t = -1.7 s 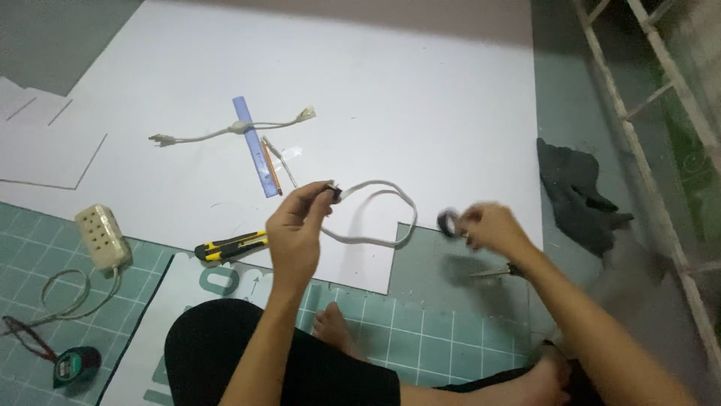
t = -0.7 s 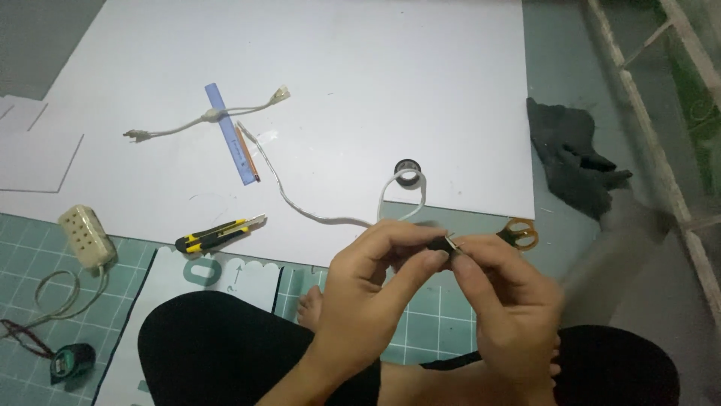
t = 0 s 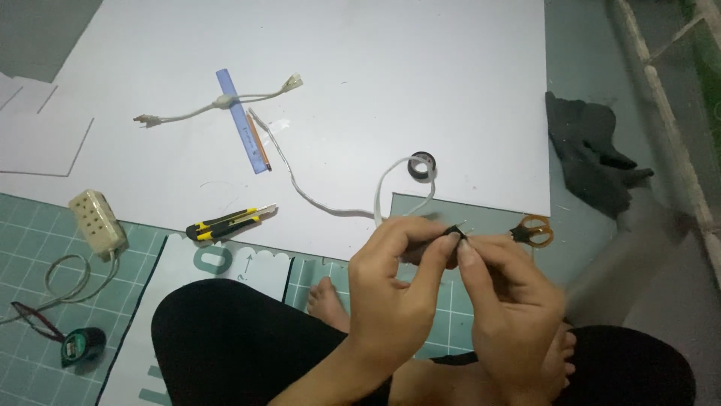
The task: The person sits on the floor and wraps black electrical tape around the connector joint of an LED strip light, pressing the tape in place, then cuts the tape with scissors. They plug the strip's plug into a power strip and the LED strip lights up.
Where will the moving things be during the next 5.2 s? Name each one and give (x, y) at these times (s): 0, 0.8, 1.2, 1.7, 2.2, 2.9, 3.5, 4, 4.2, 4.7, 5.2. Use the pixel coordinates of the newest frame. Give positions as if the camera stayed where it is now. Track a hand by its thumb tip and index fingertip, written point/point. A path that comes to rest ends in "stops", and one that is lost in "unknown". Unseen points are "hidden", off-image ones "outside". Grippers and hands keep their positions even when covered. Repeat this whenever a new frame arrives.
LED strip light: (355, 213) (359, 223) (348, 228) (338, 229) (407, 278) (421, 265) (447, 246) (444, 298) (478, 311) (610, 296) (570, 282)
left hand: (451, 247)/(451, 234) (460, 267)/(474, 247) (446, 247)/(463, 224) (434, 261)/(440, 202) (357, 240)/(351, 240) (279, 195)/(340, 197) (270, 203)/(290, 184) (217, 191)/(244, 218) (209, 178)/(248, 191) (303, 182)/(327, 147) (283, 175)/(317, 201)
right hand: (465, 259)/(456, 245) (475, 263)/(471, 243) (478, 271)/(466, 250) (478, 250)/(468, 245) (467, 250)/(466, 235) (448, 250)/(399, 244) (481, 251)/(449, 248) (465, 272)/(469, 262) (516, 248)/(494, 223) (673, 265)/(661, 239) (583, 270)/(553, 248)

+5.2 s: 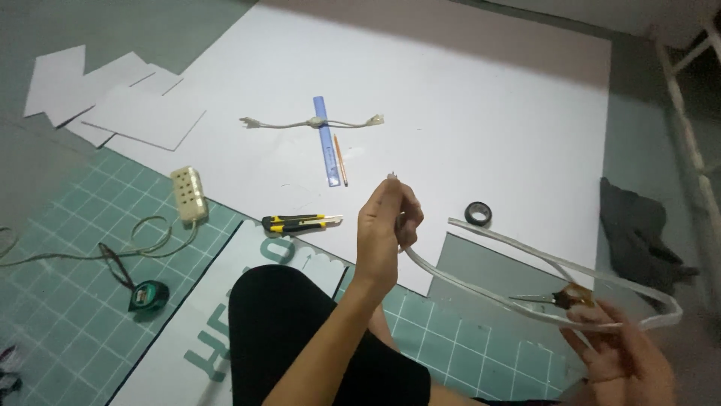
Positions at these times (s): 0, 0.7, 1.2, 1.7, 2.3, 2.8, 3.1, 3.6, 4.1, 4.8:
LED strip light: (625, 326) (573, 375) (589, 327) (586, 301) (599, 320) (603, 395) (580, 401) (628, 344) (625, 341) (622, 345)
short white power cord with plug: (315, 122) (315, 122) (315, 122) (315, 122) (355, 135) (449, 222) (440, 243) stops
orange pencil: (340, 160) (340, 160) (340, 160) (340, 160) (343, 152) (407, 261) stops
left hand: (391, 181)/(413, 208) (405, 208)/(406, 215) (434, 227)/(452, 225) (357, 142)/(348, 129) (401, 148)/(403, 148) (481, 275)/(502, 249) (483, 311)/(491, 292) stops
right hand: (630, 328)/(600, 304) (490, 300)/(467, 305) (431, 256)/(422, 246) (471, 219)/(453, 215) (499, 218)/(482, 217) (566, 312)/(550, 316) (526, 323)/(512, 319) (525, 318)/(509, 312) (519, 319)/(507, 316) (514, 312)/(501, 311)

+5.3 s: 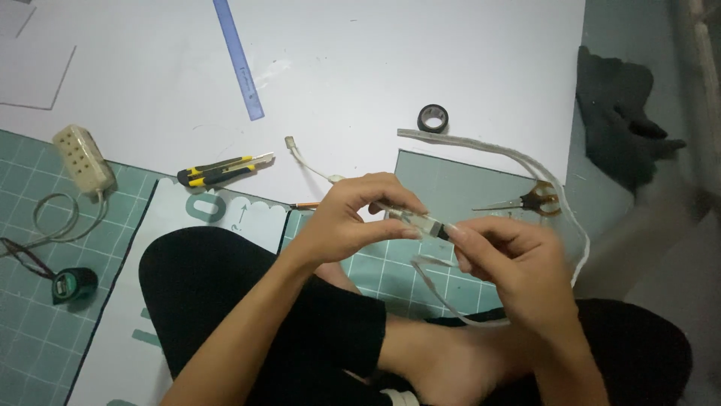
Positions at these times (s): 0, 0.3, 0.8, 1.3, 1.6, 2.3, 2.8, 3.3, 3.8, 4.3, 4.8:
LED strip light: (577, 276) (577, 277) (560, 275) (548, 277) (542, 277) (546, 261) hidden (477, 291) hidden (111, 200) (78, 152)
short white power cord with plug: (336, 178) (338, 178) (330, 173) (319, 178) (318, 181) (318, 181) (322, 192) (342, 190) (203, 155) (74, 144) (121, 140)
left hand: (418, 236)/(423, 212) (416, 237)/(421, 213) (407, 245)/(416, 222) (410, 244)/(417, 224) (409, 249)/(418, 231) (409, 250)/(417, 233) (416, 251)/(426, 231) (324, 175)/(326, 173) (101, 157)/(113, 149) (27, 160)/(33, 163) (73, 164)/(76, 163)
right hand: (462, 236)/(447, 240) (459, 237)/(445, 243) (456, 236)/(448, 258) (455, 238)/(444, 253) (451, 246)/(437, 251) (456, 259)/(438, 246) (455, 252)/(440, 243) (515, 227)/(478, 204) (344, 308)/(348, 181) (330, 238)/(330, 220) (363, 230)/(361, 220)

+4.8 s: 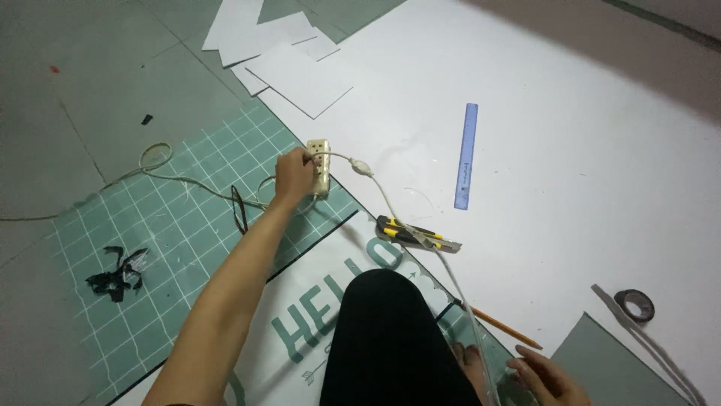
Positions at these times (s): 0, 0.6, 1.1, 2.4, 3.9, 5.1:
LED strip light: (665, 361) (665, 361) (665, 361) outside outside outside
short white power cord with plug: (360, 167) (351, 170) (360, 178) (425, 230) stops
left hand: (311, 162)/(312, 161) (315, 162)/(304, 165) (315, 165)/(306, 163) (494, 388)/(503, 385) (628, 372)/(619, 347) (527, 271)/(527, 243)
right hand: (520, 371)/(516, 356) (516, 360)/(512, 343) (515, 351)/(511, 348) outside outside outside

